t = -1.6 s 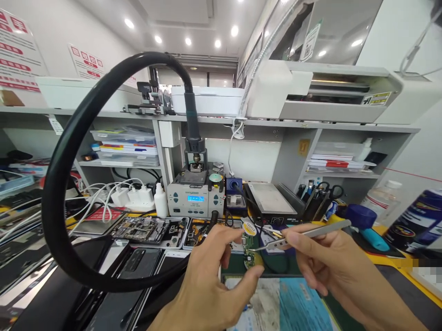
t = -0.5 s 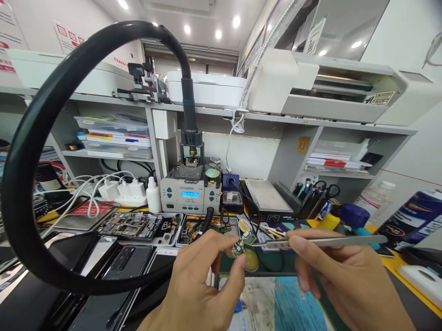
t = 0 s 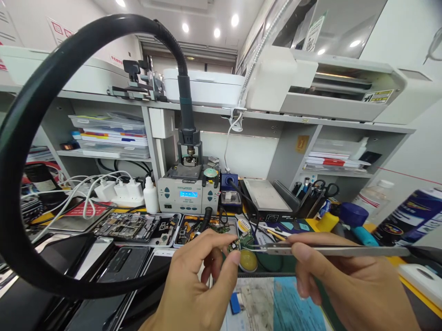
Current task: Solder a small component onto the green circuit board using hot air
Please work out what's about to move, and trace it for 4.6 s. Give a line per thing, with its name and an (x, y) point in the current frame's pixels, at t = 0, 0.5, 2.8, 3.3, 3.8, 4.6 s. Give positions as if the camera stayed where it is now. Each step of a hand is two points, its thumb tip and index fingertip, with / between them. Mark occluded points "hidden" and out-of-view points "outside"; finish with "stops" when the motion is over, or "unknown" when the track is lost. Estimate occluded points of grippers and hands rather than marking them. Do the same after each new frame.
metal tweezers: (321, 251) (324, 252) hidden (331, 264) (322, 252) (317, 243)
small green circuit board: (242, 243) (239, 242) (237, 260) (242, 253) (239, 251) (239, 249)
left hand: (232, 254)/(240, 241) (230, 254)/(239, 241) (213, 252)/(233, 257) (236, 255)/(236, 259) (244, 254)/(229, 265) (226, 239)/(231, 248)

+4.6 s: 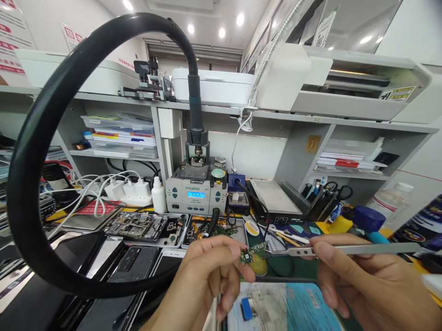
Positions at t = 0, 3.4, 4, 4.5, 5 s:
metal tweezers: (338, 250) hidden hidden (383, 263) (322, 263)
small green circuit board: (254, 254) hidden hidden hidden (284, 278)

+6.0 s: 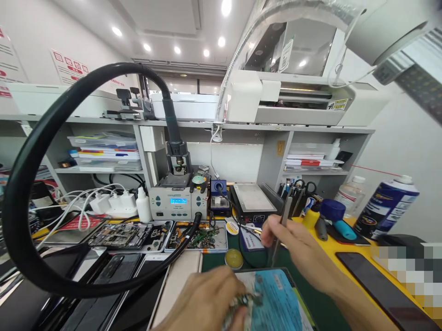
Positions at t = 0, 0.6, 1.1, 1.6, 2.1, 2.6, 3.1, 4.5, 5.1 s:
metal tweezers: (282, 230) (294, 250) (292, 285) (290, 283) (284, 277) stops
small green circuit board: (240, 281) (242, 296) (245, 294) (245, 294) (246, 295) stops
right hand: (269, 217)/(267, 241) (270, 262)/(278, 279) (269, 287)/(270, 299) (267, 283)/(270, 301) (264, 278)/(269, 297) stops

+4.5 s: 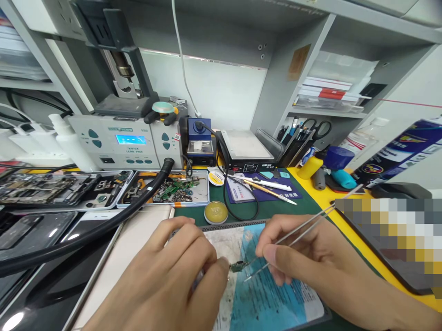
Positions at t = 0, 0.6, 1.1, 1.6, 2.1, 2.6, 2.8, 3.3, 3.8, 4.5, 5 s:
metal tweezers: (291, 239) (291, 241) (292, 251) (292, 253) (290, 259) (290, 229) (290, 224) (298, 218) (297, 220) (293, 223) (289, 229)
small green circuit board: (234, 267) (234, 263) (234, 262) (234, 261) (233, 259) (233, 272) stops
left hand: (213, 265)/(217, 279) (211, 264)/(216, 280) (211, 267)/(219, 278) (210, 268)/(214, 281) (212, 266)/(218, 275) (219, 268)/(219, 273) (223, 273)/(220, 277) (182, 261)/(188, 260) (181, 254)/(191, 247) (208, 265)/(216, 278) (221, 276)/(234, 268)
right hand: (259, 242)/(268, 266) (260, 243)/(265, 267) (257, 246)/(264, 273) (256, 252)/(264, 277) (253, 269)/(264, 288) (275, 227)/(275, 239) (275, 222)/(275, 233) (282, 214)/(283, 227) (279, 219)/(280, 231) (276, 224)/(277, 236) (272, 226)/(267, 242)

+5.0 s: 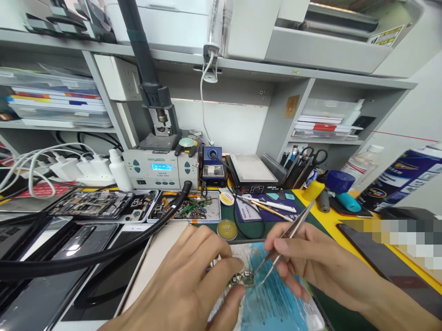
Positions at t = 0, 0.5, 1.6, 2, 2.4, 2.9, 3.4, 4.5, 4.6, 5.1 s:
metal tweezers: (283, 241) (282, 246) (327, 263) (320, 242) (313, 225) (332, 224) (335, 226) (343, 230) stops
left hand: (233, 275)/(243, 269) (231, 273)/(240, 283) (228, 259)/(236, 268) (224, 258)/(234, 265) (201, 209)/(201, 220) (220, 207)/(214, 203) (224, 204)/(218, 200) (215, 209)/(212, 202) (214, 212)/(211, 204) (210, 216)/(207, 207)
right hand: (271, 238)/(268, 251) (271, 240)/(267, 251) (289, 266)/(280, 269) unknown

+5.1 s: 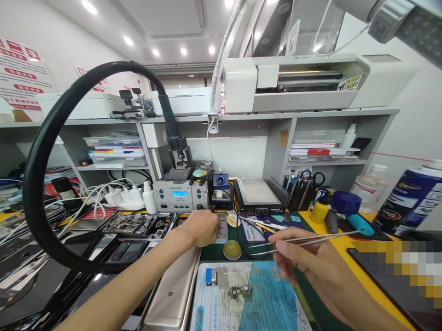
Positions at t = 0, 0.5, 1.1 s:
left hand: (218, 236)/(216, 228) (221, 237)/(219, 228) (209, 245)/(208, 254)
right hand: (277, 238)/(272, 244) (278, 238)/(272, 243) (278, 254)/(270, 247)

